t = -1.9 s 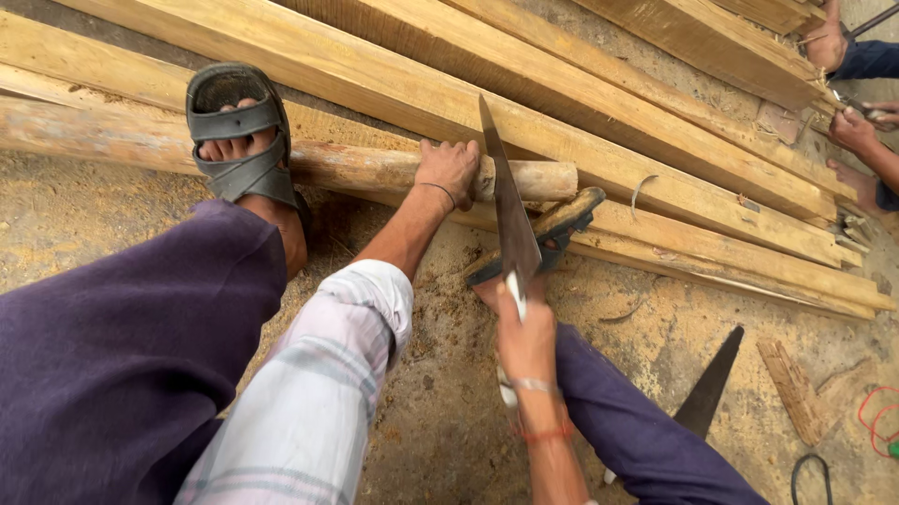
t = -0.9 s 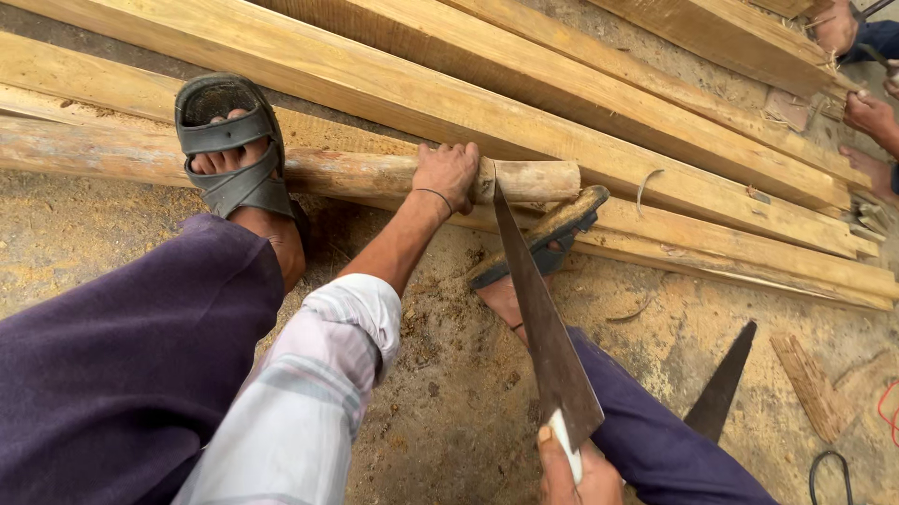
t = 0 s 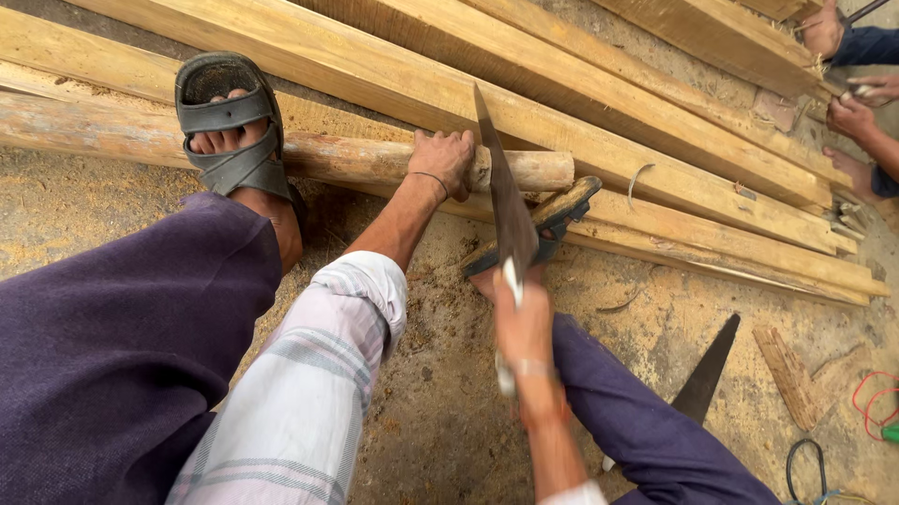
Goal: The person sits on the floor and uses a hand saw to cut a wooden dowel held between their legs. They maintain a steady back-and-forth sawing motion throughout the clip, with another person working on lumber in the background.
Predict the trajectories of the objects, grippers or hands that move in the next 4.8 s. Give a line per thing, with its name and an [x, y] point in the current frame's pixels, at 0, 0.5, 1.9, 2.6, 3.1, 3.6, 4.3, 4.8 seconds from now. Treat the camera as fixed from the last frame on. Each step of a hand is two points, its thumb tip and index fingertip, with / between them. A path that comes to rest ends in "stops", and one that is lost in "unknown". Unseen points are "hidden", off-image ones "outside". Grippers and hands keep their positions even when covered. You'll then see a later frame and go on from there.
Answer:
hand saw with white handle: [511, 224] [497, 301] [526, 300] [536, 348] [526, 306] [513, 215] [523, 278] [506, 212]
right hand: [493, 287]/[496, 324] [476, 382]/[474, 400] [524, 349]/[519, 391] [529, 419]/[529, 423] [517, 362]/[514, 389] [503, 278]/[504, 320] [513, 326]/[509, 364] [493, 267]/[498, 302]

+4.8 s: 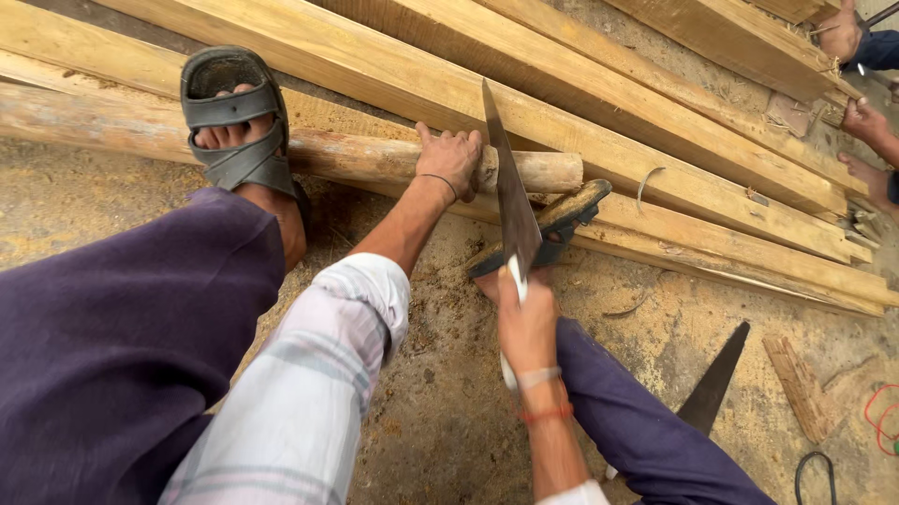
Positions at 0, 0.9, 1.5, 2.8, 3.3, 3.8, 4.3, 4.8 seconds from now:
hand saw with white handle: [515, 222] [546, 341] [542, 331] [536, 382] [517, 226] [525, 254] [544, 334] [543, 373]
right hand: [502, 277]/[506, 313] [533, 407]/[532, 429] [526, 409]/[520, 431] [531, 393]/[521, 424] [511, 282]/[510, 322] [518, 304]/[514, 340] [526, 384]/[518, 414] [535, 443]/[523, 459]

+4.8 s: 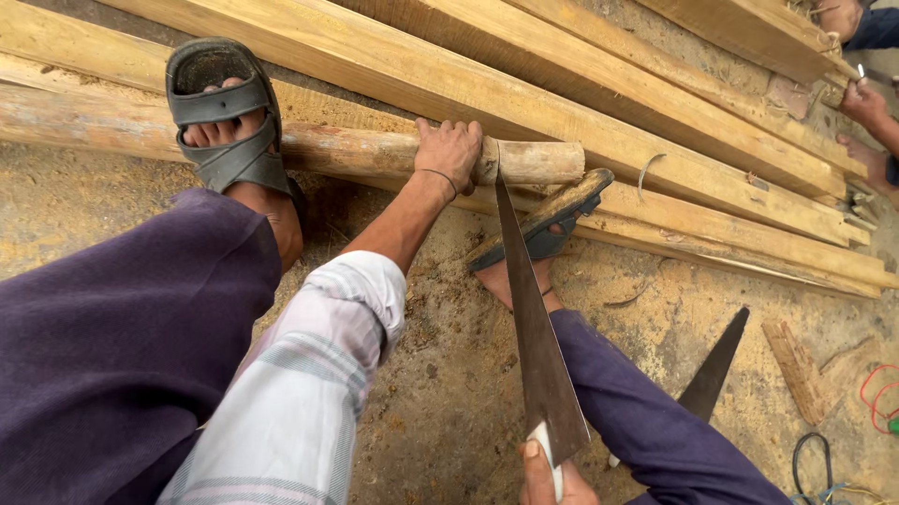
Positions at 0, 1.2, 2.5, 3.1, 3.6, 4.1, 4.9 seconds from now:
hand saw with white handle: [542, 362] [527, 366] [462, 274] [461, 250] [464, 250] [468, 253] [469, 257]
left hand: [463, 188]/[464, 140] [458, 191]/[456, 146] [434, 187]/[430, 145] [430, 187]/[427, 144] [434, 187]/[429, 143] stops
right hand: [535, 432]/[524, 447] [515, 416]/[515, 413] [553, 213]/[518, 217] [551, 203]/[518, 216] [553, 208]/[518, 219] [555, 209]/[518, 219] [563, 211]/[521, 217]

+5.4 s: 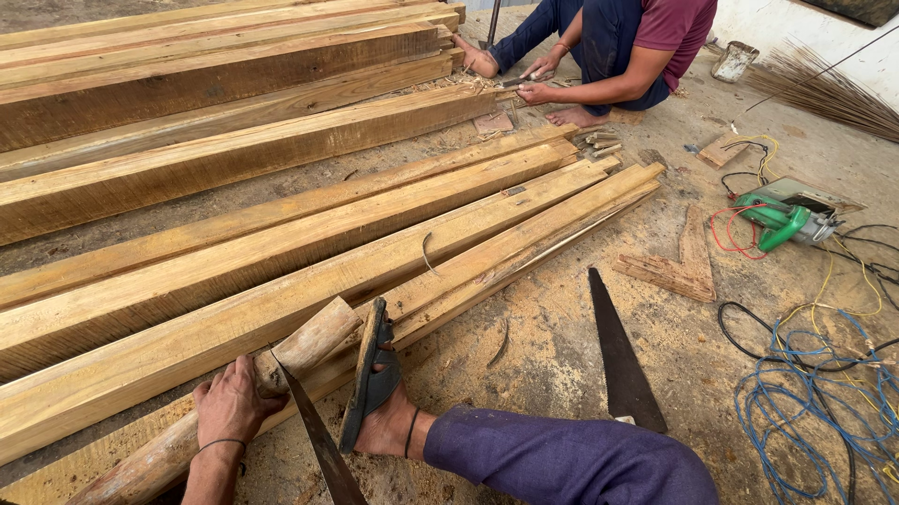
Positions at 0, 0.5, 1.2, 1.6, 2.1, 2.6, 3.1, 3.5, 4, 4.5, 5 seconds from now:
hand saw with white handle: [327, 453] [325, 452] [327, 452] [330, 455] [370, 496] [418, 464] [334, 399] [451, 471] [445, 452] [401, 439] [316, 398]
left hand: [287, 404]/[252, 374] [286, 405]/[251, 376] [285, 403]/[252, 374] [286, 404]/[251, 375] [297, 398]/[257, 369] [299, 389]/[267, 357] [308, 383]/[270, 348] [302, 367]/[276, 340] [310, 375]/[277, 342] [308, 381]/[272, 347] [303, 380]/[270, 345]
right hand: [370, 342]/[355, 379] [367, 345]/[343, 382] [371, 348]/[337, 381] [373, 347]/[332, 378] [375, 350]/[354, 376] outside [363, 451]/[398, 485] [422, 400]/[452, 427] [483, 486]/outside [422, 487]/outside [337, 447]/[375, 474]

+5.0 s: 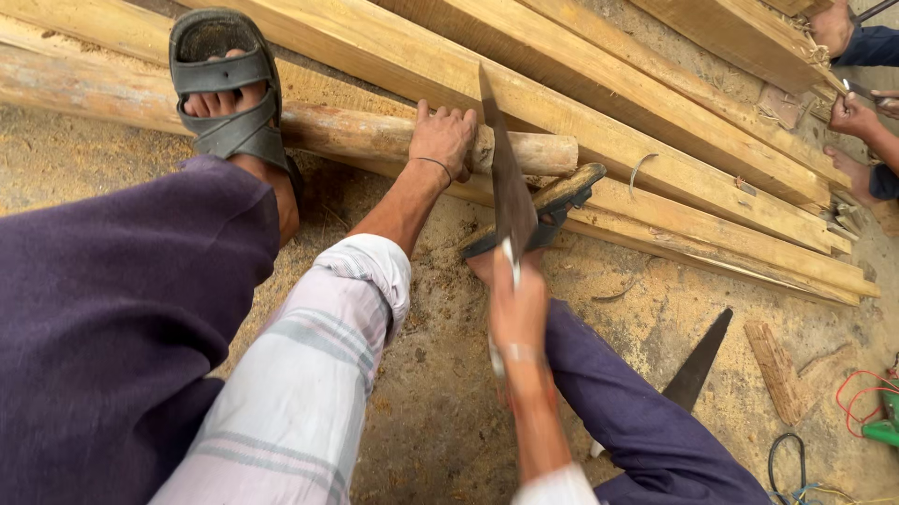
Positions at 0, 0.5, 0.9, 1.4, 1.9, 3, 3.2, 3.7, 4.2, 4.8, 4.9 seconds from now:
hand saw with white handle: [511, 208] [507, 311] [528, 299] [528, 355] [521, 293] [513, 217] [531, 318] [523, 289] [496, 293] [514, 222] [520, 292]
right hand: [500, 258]/[498, 300] [499, 377]/[494, 392] [533, 370]/[514, 382] [586, 324]/[565, 362] [557, 312]/[541, 352] [503, 283]/[502, 318] [528, 382]/[519, 414] [509, 333]/[502, 360] [471, 367]/[469, 388] [501, 275]/[496, 316] [515, 343]/[503, 375]

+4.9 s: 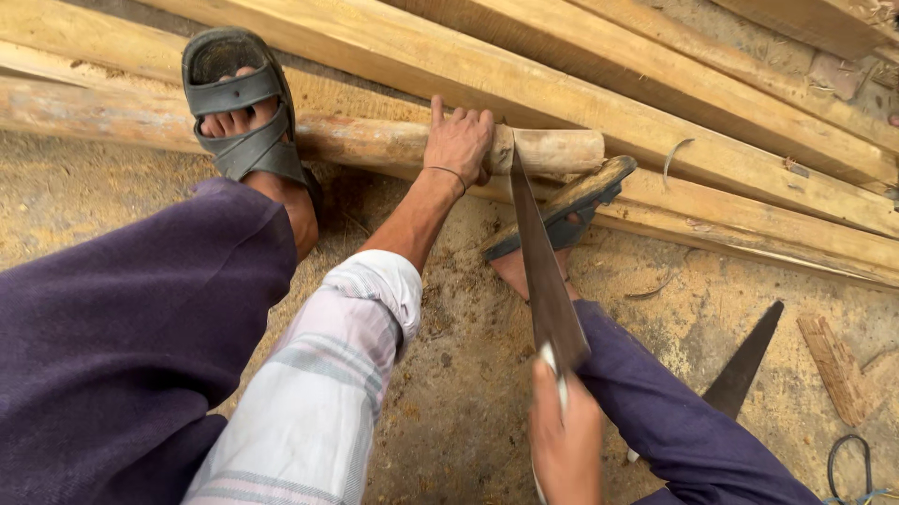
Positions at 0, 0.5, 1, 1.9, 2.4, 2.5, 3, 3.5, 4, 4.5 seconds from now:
hand saw with white handle: [548, 295] [533, 208] [536, 329] [556, 323] [530, 235] [534, 211] [540, 247] [560, 333] [562, 364] [553, 338]
right hand: [543, 349]/[533, 381] [524, 265]/[524, 312] [535, 397]/[528, 415] [539, 391]/[535, 419] [523, 285]/[524, 315] [525, 269]/[526, 302] [531, 300]/[529, 337] [563, 351]/[560, 394] [539, 415]/[530, 435] [549, 387]/[542, 419]

